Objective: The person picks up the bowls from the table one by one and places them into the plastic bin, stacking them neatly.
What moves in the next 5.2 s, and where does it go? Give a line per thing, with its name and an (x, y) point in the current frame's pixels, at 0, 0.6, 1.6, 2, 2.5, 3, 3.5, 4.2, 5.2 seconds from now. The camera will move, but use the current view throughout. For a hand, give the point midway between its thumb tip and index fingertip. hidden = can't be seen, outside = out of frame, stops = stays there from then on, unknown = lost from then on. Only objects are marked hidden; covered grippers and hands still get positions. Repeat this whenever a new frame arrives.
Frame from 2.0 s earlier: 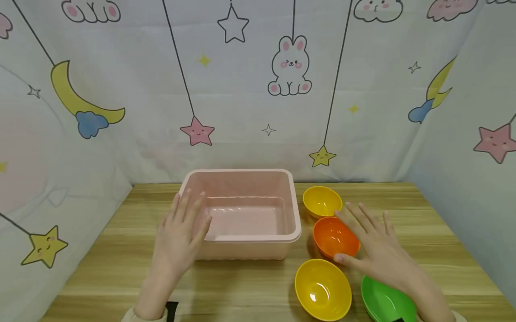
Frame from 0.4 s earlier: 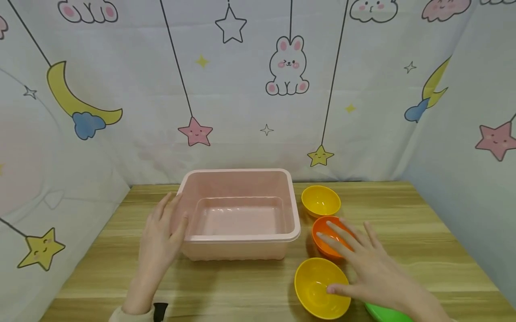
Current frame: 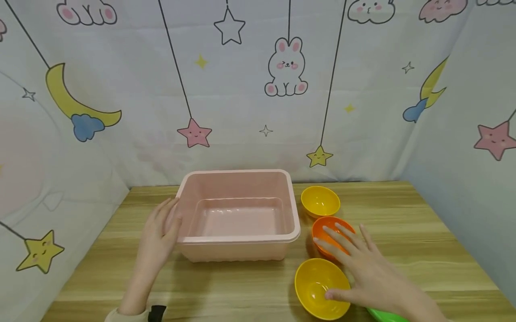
right hand: (313, 264) (308, 272) (301, 281) (299, 282) (298, 286) (297, 292) stops

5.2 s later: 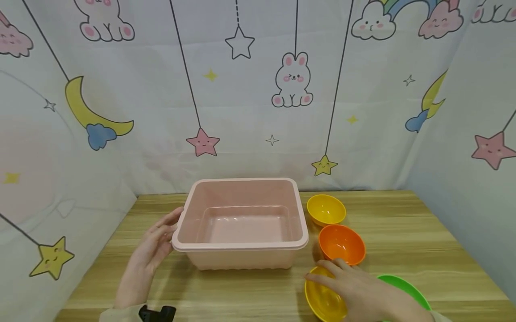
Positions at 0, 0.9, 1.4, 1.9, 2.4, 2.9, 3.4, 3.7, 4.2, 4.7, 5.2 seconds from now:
yellow plastic bowl: (332, 296) (332, 285) (333, 280) (330, 276) (327, 273) (321, 269) (313, 262) (305, 258) (292, 246) (280, 230) (269, 219)
right hand: (305, 299) (313, 289) (313, 285) (310, 281) (307, 276) (303, 275) (295, 267) (289, 262) (275, 252) (264, 236) (254, 225)

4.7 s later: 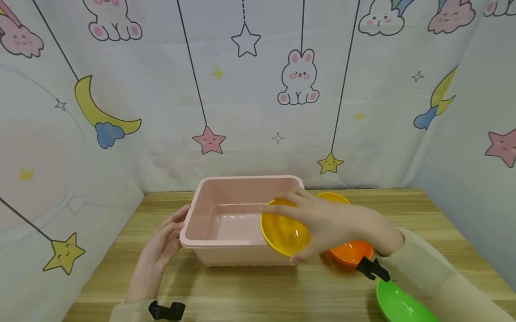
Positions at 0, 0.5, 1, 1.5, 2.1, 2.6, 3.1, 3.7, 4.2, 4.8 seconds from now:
yellow plastic bowl: (286, 228) (275, 217) (263, 210) (255, 205) (248, 199) (242, 199) (239, 200) (237, 202) (235, 205) (234, 211)
right hand: (271, 234) (261, 222) (249, 215) (242, 211) (235, 205) (229, 204) (227, 207) (224, 206) (222, 210) (221, 215)

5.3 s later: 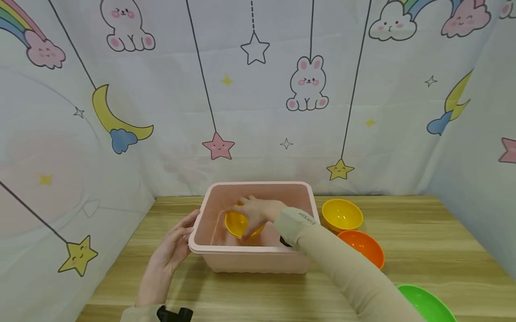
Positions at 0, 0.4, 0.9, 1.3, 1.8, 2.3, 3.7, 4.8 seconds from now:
right hand: (230, 224) (230, 226) (230, 228) (230, 230) (230, 230) (229, 231) (232, 217) (235, 211)

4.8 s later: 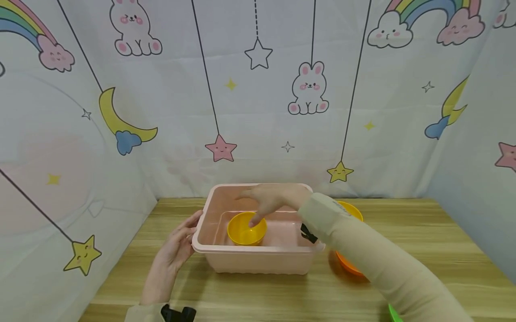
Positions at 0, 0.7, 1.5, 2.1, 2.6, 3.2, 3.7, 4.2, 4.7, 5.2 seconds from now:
right hand: (238, 211) (245, 213) (258, 216) (269, 218) (279, 221) (289, 227) (297, 235) (309, 244) (322, 251) (334, 263)

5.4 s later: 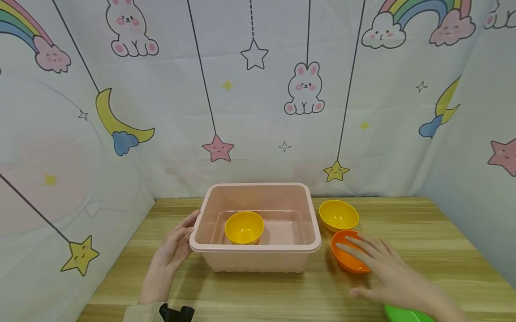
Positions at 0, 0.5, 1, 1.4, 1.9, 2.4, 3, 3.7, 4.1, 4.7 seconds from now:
right hand: (336, 266) (349, 274) (358, 282) (364, 287) (366, 293) (369, 296) (372, 299) (377, 300) (382, 301) (386, 300)

